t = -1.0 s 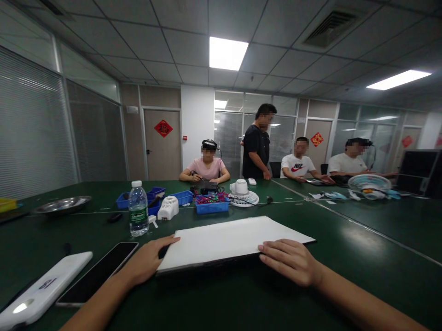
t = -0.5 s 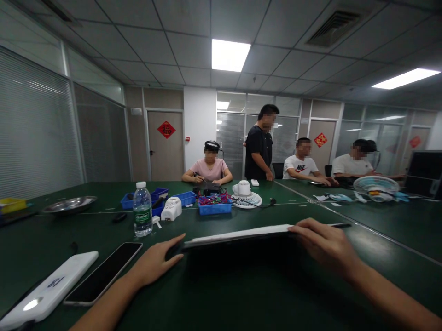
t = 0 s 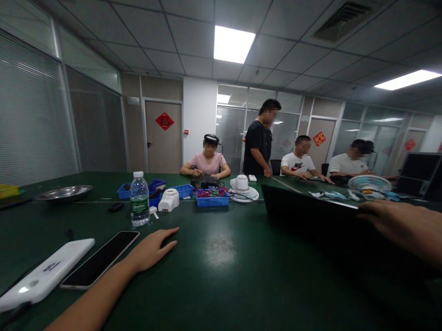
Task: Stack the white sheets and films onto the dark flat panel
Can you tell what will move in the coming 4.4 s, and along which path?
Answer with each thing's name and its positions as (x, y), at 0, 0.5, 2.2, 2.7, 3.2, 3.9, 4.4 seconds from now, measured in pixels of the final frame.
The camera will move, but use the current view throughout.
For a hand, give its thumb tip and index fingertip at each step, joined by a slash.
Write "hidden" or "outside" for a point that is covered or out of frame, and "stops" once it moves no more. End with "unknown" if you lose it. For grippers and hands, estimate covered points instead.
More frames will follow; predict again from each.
dark flat panel: (277, 221) (315, 212) (237, 252) stops
white sheet: hidden hidden (379, 235) (379, 235) (374, 239) (270, 232) (279, 234)
translucent film: hidden hidden (272, 227) (223, 249) stops
left hand: (176, 241)/(178, 228) (175, 234)/(177, 227) (179, 236)/(175, 228) (178, 239)/(170, 222) (175, 238)/(174, 228) stops

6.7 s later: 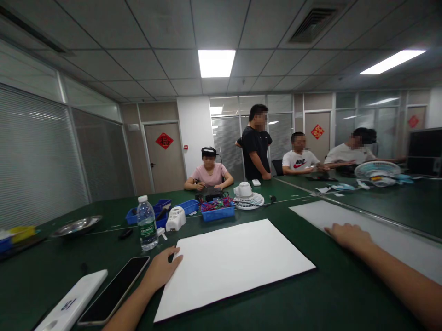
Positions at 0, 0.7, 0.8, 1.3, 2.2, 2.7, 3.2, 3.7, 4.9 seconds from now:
translucent film: (373, 234) (374, 237) (365, 235) (262, 250) (230, 261) (230, 261) (230, 261) hidden hidden
translucent film: hidden hidden hidden (383, 239) (383, 239) (374, 240) (270, 250) (249, 253) (231, 258)
left hand: (182, 256)/(180, 248) (185, 260)/(182, 250) (185, 261)/(183, 249) (188, 254)/(186, 245) (190, 258)/(184, 246) (188, 256)/(183, 248) (188, 256)/(185, 248) (189, 255)/(183, 247) (187, 264)/(185, 248)
right hand: (327, 228)/(334, 231) (322, 226)/(326, 229) (318, 222)/(321, 227) (270, 275)/(259, 249) (315, 226)/(323, 220) (322, 226)/(323, 225) (277, 249)/(266, 240) (285, 238)/(287, 227) (273, 291)/(257, 267)

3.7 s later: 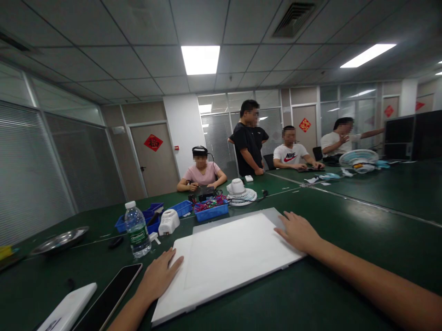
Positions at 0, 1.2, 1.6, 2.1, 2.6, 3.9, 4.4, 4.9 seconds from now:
dark flat panel: hidden hidden (221, 260) (224, 253) (225, 253) (276, 233) (312, 209) (301, 214)
white sheet: (224, 259) (224, 259) (222, 256) (225, 246) (225, 244) hidden hidden hidden
translucent film: (238, 250) (220, 257) (220, 256) (223, 245) (224, 243) hidden hidden hidden
left hand: (181, 258)/(176, 250) (180, 267)/(178, 252) (175, 262)/(175, 252) (176, 264)/(178, 250) (172, 281)/(177, 248) (173, 267)/(173, 251) (170, 269)/(172, 255) unknown
right hand: (276, 231)/(277, 219) (264, 285)/(248, 262) (263, 279)/(251, 274) (270, 267)/(256, 262) (269, 262)/(256, 259) (312, 227)/(300, 210) (330, 201)/(324, 196) (325, 204)/(315, 193)

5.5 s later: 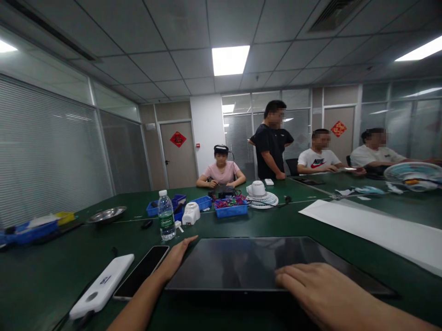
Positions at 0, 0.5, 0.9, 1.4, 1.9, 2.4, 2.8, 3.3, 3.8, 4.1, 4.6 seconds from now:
dark flat panel: (266, 264) (257, 263) stops
white sheet: (380, 230) (380, 230) (380, 230) (380, 230) (380, 230) (380, 230) (380, 230) (380, 230) (380, 230) (380, 230) (398, 234)
translucent film: hidden hidden hidden hidden (400, 236) (400, 236) (410, 241) (314, 248) (275, 252) (257, 262) (249, 262)
translucent film: (380, 229) (380, 229) (403, 242) (371, 248) (263, 269) (249, 263) (249, 263) (249, 263) (249, 263) hidden hidden
left hand: (196, 246)/(198, 238) (206, 260)/(209, 244) (207, 254)/(207, 243) (205, 254)/(205, 242) (206, 257)/(205, 237) (207, 257)/(206, 245) (207, 258)/(206, 243) (209, 258)/(208, 244) (210, 256)/(208, 241) (210, 256)/(209, 249) (205, 258)/(206, 240)
right hand: (304, 305)/(277, 289) (323, 224)/(330, 219) (324, 232)/(328, 232) (305, 231)/(299, 228) (279, 266)/(274, 255) (317, 228)/(315, 215) (333, 227)/(337, 229) (279, 261)/(275, 257) (283, 265)/(278, 264) (295, 236)/(288, 230) (334, 227)/(339, 229)

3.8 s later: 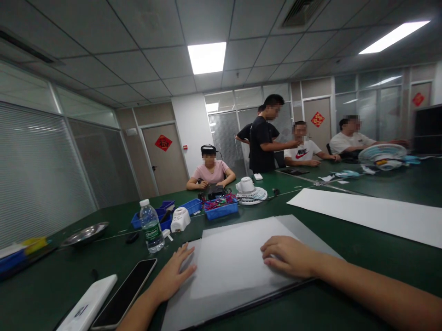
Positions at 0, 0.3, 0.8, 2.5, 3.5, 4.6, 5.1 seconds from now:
dark flat panel: (233, 268) (233, 268) (233, 268) (233, 268) hidden (240, 266) (239, 247)
white sheet: (369, 211) (369, 211) (370, 215) (239, 266) (239, 266) (240, 258) (239, 238)
translucent film: hidden hidden hidden (377, 228) (240, 262) (240, 257) (238, 237)
translucent film: (259, 251) (244, 262) (238, 263) hidden hidden hidden hidden
left hand: (195, 266)/(194, 249) (195, 265)/(195, 257) (191, 268)/(193, 247) (192, 265)/(196, 250) (190, 265)/(190, 245) (181, 258)/(190, 247) (191, 264)/(194, 247)
right hand: (268, 263)/(264, 263) (279, 230)/(274, 224) (316, 215)/(322, 215) (310, 210)/(315, 214) (266, 296)/(258, 269) (268, 301)/(255, 295) (274, 251)/(261, 245)

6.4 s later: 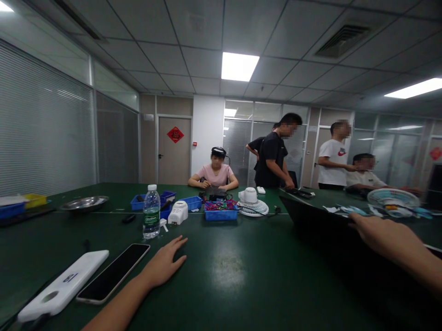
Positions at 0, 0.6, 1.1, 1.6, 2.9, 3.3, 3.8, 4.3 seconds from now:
dark flat panel: (342, 234) (307, 269) (244, 268) stops
white sheet: hidden (392, 247) (392, 247) (392, 247) (392, 247) (392, 247) (406, 260) (399, 260)
translucent film: hidden (391, 246) (391, 246) (375, 244) (233, 266) stops
left hand: (186, 256)/(187, 238) (185, 240)/(187, 238) (193, 262)/(196, 247) (187, 254)/(185, 243) (186, 248)/(186, 239) (190, 251)/(188, 243) (190, 252)/(189, 244) unknown
right hand: (358, 224)/(355, 226) (325, 271)/(315, 266) (305, 233)/(303, 230) (351, 246)/(355, 251) unknown

